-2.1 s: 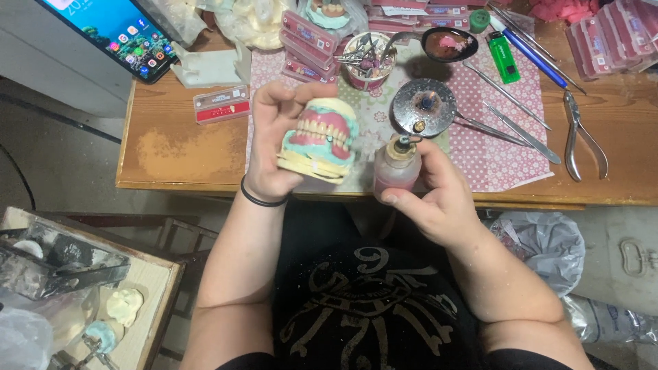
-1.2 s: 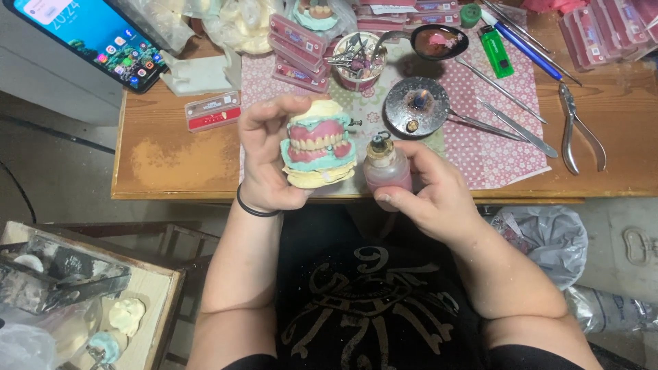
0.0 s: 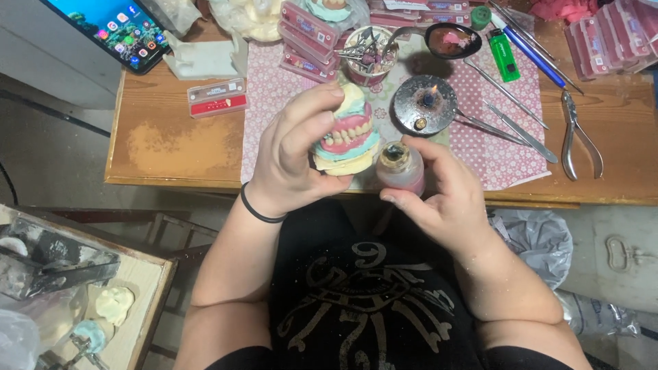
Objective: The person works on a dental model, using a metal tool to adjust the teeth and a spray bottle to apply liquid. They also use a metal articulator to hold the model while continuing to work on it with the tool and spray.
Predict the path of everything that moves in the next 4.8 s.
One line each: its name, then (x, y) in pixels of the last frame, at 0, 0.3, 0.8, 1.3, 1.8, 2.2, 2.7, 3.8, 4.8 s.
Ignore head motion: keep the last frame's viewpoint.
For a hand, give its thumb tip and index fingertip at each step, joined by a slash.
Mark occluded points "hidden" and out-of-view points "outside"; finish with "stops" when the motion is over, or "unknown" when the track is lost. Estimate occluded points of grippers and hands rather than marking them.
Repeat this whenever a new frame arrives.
denture model on brass articulator: (345, 132) (348, 130) (348, 127) (353, 123) (356, 127) (353, 140) (343, 145) (337, 152) (342, 151)
plastic torch bottle with pink liquid: (400, 172) (394, 177) (391, 176) (404, 173) (391, 179) (432, 158) (399, 161) (403, 167) (396, 171)
left hand: (366, 161)/(334, 118) (362, 167)/(344, 122) (361, 182)/(360, 123) (363, 143)/(361, 124) (373, 137)/(348, 134) (358, 171)/(344, 95) (324, 186)/(374, 52) (325, 195)/(355, 51) (336, 195)/(325, 28)
right hand: (382, 191)/(408, 139) (377, 203)/(399, 153) (372, 204)/(393, 154) (380, 199)/(405, 147) (371, 208)/(390, 157) (416, 186)/(434, 141) (384, 193)/(394, 136) (391, 192)/(402, 146) (393, 199)/(410, 148)

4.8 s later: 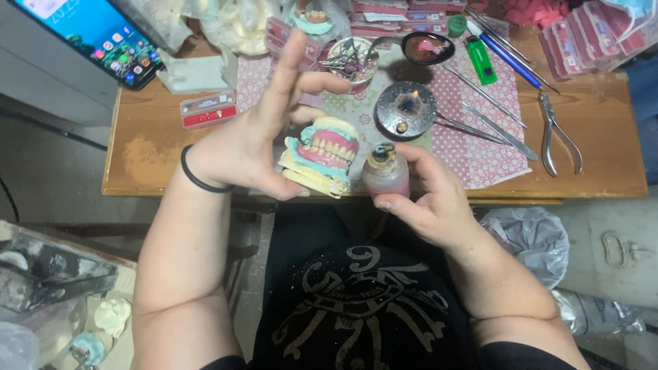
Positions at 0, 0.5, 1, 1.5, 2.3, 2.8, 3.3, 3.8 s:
denture model on brass articulator: (322, 154) (346, 152) (282, 109) (172, 161) (250, 178) (296, 171) (284, 144) (320, 113)
plastic torch bottle with pink liquid: (386, 175) (552, 128) (607, 118) stops
left hand: (321, 198)/(297, 42) (317, 197)/(292, 54) (284, 150)/(151, 54) (211, 210)/(5, 161) (282, 212)/(151, 203) (277, 152)/(296, 116) (252, 113)/(272, 97) (338, 132)/(346, 76)
right hand: (379, 200)/(393, 151) (550, 142)/(595, 108) (648, 134)/outside (293, 191)/(337, 123) (270, 214)/(268, 152) (301, 220)/(307, 151) (345, 244)/(334, 173) (401, 191)/(423, 137)

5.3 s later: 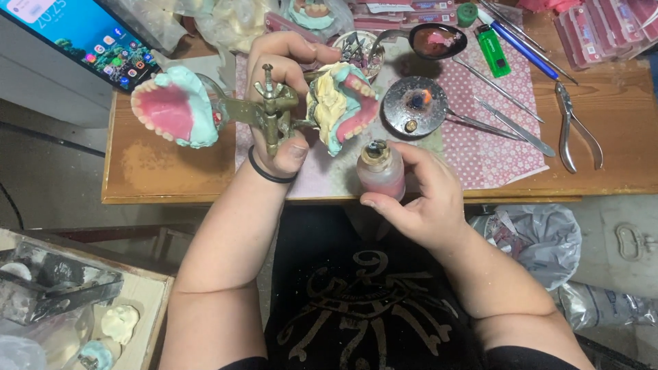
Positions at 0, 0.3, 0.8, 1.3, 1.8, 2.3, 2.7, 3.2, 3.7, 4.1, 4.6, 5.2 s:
denture model on brass articulator: (269, 108) (276, 114) (281, 108) (284, 85) (299, 94) (305, 99) (313, 99) (310, 101) (304, 99) (299, 89) (302, 96) (297, 93)
left hand: (299, 143)/(305, 92) (308, 150)/(314, 93) (297, 133)/(317, 88) (293, 85)/(320, 78) (281, 62)/(325, 79) (288, 60)/(329, 87) (303, 59)/(326, 107) (297, 61)/(329, 104) (270, 56)/(327, 75) (273, 66)/(319, 70) (292, 87)/(325, 70) (267, 81)/(303, 56)
right hand: (364, 199)/(390, 149) (362, 196)/(387, 148) (363, 199)/(383, 156) (365, 204)/(383, 159) (365, 201)/(384, 156) (368, 199)/(387, 151) (367, 195)/(383, 152) (371, 193)/(387, 146) (370, 199)/(383, 154) (373, 194)/(396, 147) (361, 200)/(383, 154) (372, 188)/(393, 144)

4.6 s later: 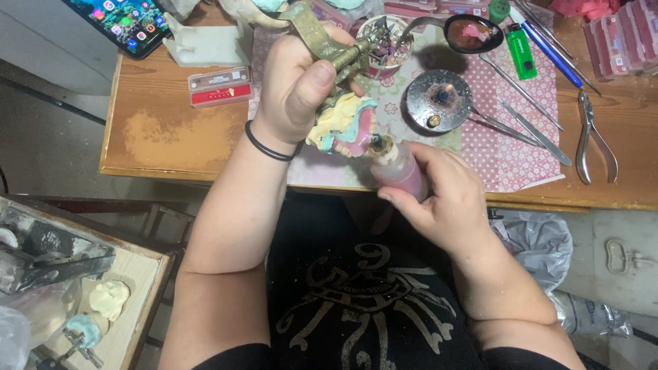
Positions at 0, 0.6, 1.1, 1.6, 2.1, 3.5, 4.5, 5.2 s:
denture model on brass articulator: (337, 77) (331, 74) (311, 70) (298, 47) (296, 39) (379, 150) (360, 174) (355, 156)
plastic torch bottle with pink liquid: (398, 169) (406, 160) (393, 166) (388, 173) (368, 165) outside stops
left hand: (332, 66)/(361, 53) (302, 57)/(340, 34) (251, 42)/(344, 68) (238, 19)/(328, 44) (249, 8)/(323, 16) (371, 206)/(431, 142) (421, 247)/(408, 156) (396, 237)/(409, 130)
right hand: (379, 194)/(406, 149) (392, 183)/(418, 139) (383, 193)/(403, 147) (376, 202)/(399, 149) (353, 189)/(383, 146) (408, 225)/(469, 140) (510, 142)/(524, 136) (535, 138)/(509, 145)

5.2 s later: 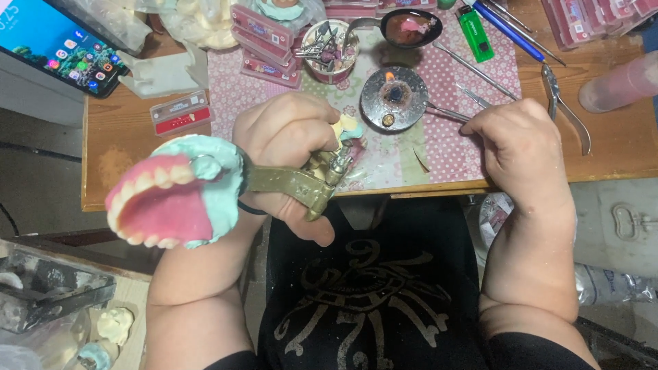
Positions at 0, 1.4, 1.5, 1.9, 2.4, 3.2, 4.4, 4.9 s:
denture model on brass articulator: (272, 180) (259, 120) (258, 117) (260, 122) (265, 122) (263, 122) (268, 129) (269, 129)
metal wax carving tool: (464, 118) (461, 97) (463, 98) (463, 105) (461, 107) (459, 109) (402, 134) (402, 138)
left hand: (316, 254)/(331, 144) (304, 172)/(309, 89) (304, 168)/(309, 88) (311, 174)/(312, 91) (313, 173)/(316, 93) (314, 172)/(315, 93) (315, 188)/(326, 108) (314, 189)/(325, 113)
right hand: (491, 123)/(466, 133) (454, 91)/(442, 86) (461, 94)/(448, 89) (460, 100)/(448, 95) (461, 100)/(445, 100) (465, 99)/(444, 103) (396, 131)/(386, 131) (393, 135)/(385, 137)

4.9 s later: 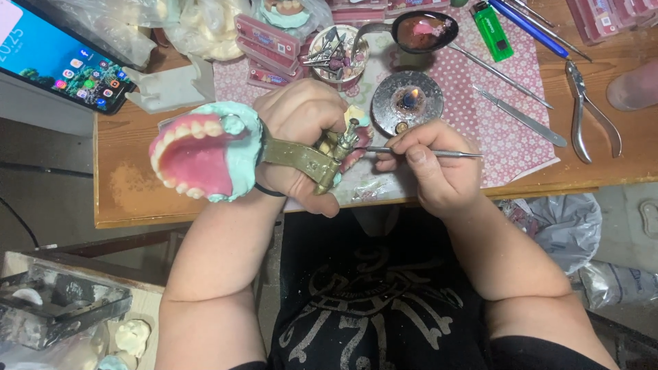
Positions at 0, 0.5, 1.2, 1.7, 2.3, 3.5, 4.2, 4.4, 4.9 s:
denture model on brass articulator: (280, 152) (281, 152) (285, 146) (293, 120) (303, 108) (295, 100) (291, 99) (287, 99) (283, 99)
metal wax carving tool: (419, 151) (424, 151) (417, 153) (409, 161) (393, 171) (480, 111) (421, 156) (421, 157) (426, 160)
left hand: (329, 215)/(338, 130) (330, 216)/(340, 128) (331, 209)/(342, 126) (336, 181)/(342, 121) (351, 161)/(346, 111) (330, 143)/(329, 106) (324, 143)/(334, 107) (319, 142)/(331, 107) (310, 144)/(324, 108)
right hand: (410, 148)/(401, 149) (416, 148)/(405, 147) (407, 151)/(398, 150) (407, 158)/(397, 155) (388, 173)/(383, 168) (489, 101)/(479, 104) (417, 155)/(403, 152) (416, 157)/(404, 155) (427, 161)/(409, 156)

